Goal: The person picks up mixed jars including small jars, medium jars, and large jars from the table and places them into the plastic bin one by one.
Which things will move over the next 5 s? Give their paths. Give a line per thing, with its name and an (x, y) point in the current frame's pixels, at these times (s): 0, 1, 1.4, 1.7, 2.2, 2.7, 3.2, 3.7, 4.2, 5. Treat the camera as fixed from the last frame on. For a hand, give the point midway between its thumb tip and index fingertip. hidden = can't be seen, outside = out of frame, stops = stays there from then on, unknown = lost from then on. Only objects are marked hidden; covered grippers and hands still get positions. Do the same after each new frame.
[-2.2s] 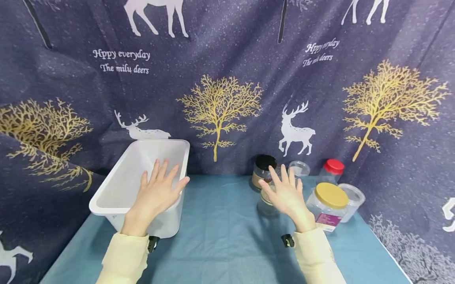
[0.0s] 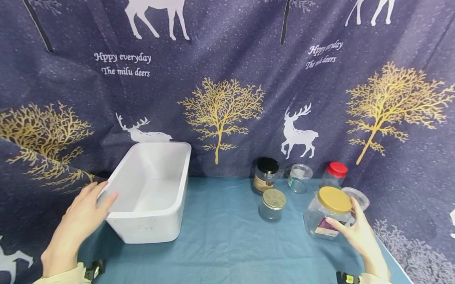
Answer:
large clear jar with yellow lid and purple label: (328, 213) (327, 213) (327, 213) (326, 212) (325, 214) (327, 216) (320, 194) (272, 176) (216, 166) (149, 164)
left hand: (108, 187) (95, 192) (95, 195) stops
right hand: (341, 208) (334, 209) (334, 211) (332, 211) (331, 211) (332, 210) (323, 188) (273, 176) (218, 161) (146, 163)

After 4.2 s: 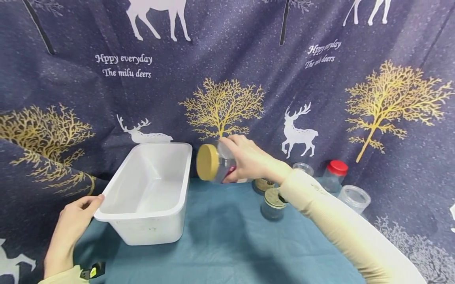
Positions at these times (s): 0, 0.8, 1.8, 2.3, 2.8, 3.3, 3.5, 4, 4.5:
large clear jar with yellow lid and purple label: (220, 164) (154, 164) (142, 192) (143, 197) (154, 199) stops
right hand: (220, 161) (149, 163) (136, 192) (137, 196) (135, 189) (155, 174) (172, 172) (234, 175) (276, 184)

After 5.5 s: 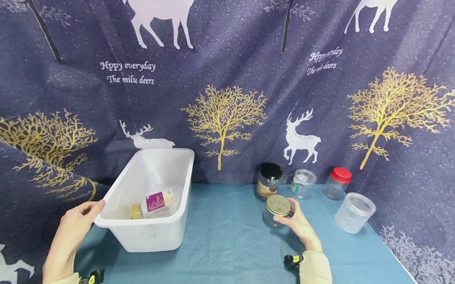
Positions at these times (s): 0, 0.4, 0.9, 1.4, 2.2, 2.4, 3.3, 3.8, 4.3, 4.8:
small glass jar with gold metal lid: (277, 211) (277, 210) (280, 208) (277, 204) (265, 200) (261, 198) (219, 188) (191, 177) (158, 176) (147, 191)
right hand: (281, 208) (280, 208) (284, 205) (281, 200) (266, 196) (261, 196) (216, 189) (187, 178) (155, 176) (136, 192)

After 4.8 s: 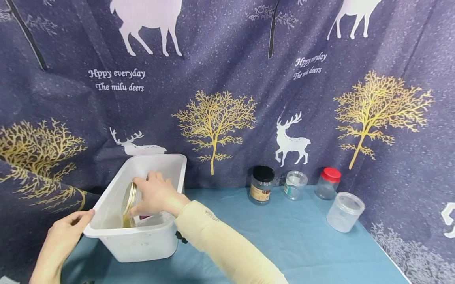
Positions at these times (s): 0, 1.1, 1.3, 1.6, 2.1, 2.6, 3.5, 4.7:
small glass jar with gold metal lid: (139, 198) (146, 216) (149, 218) (154, 221) stops
right hand: (127, 199) (126, 211) (125, 206) (139, 196) (189, 186) (250, 182) (325, 183) (358, 207)

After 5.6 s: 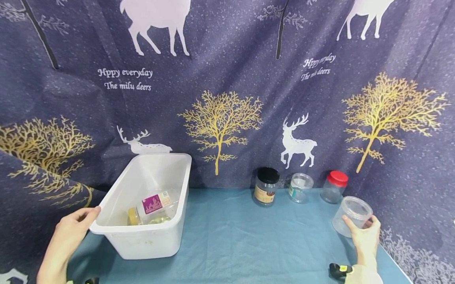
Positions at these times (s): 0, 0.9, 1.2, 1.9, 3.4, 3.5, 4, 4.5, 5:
frosted plastic jar with clear lid: (353, 216) (353, 208) (341, 198) (295, 190) (169, 180) (161, 177) (142, 191) (144, 198) (146, 210)
right hand: (362, 217) (361, 208) (349, 198) (299, 190) (169, 180) (161, 178) (136, 192) (137, 198) (137, 197)

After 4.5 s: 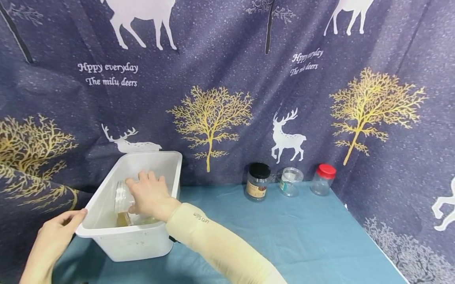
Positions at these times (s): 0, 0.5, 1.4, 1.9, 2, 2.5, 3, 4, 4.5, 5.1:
frosted plastic jar with clear lid: (133, 198) (136, 211) (139, 215) stops
right hand: (125, 199) (126, 197) (176, 182) (230, 178) (239, 179) (261, 179) (266, 185) (263, 180) (260, 181) (263, 178)

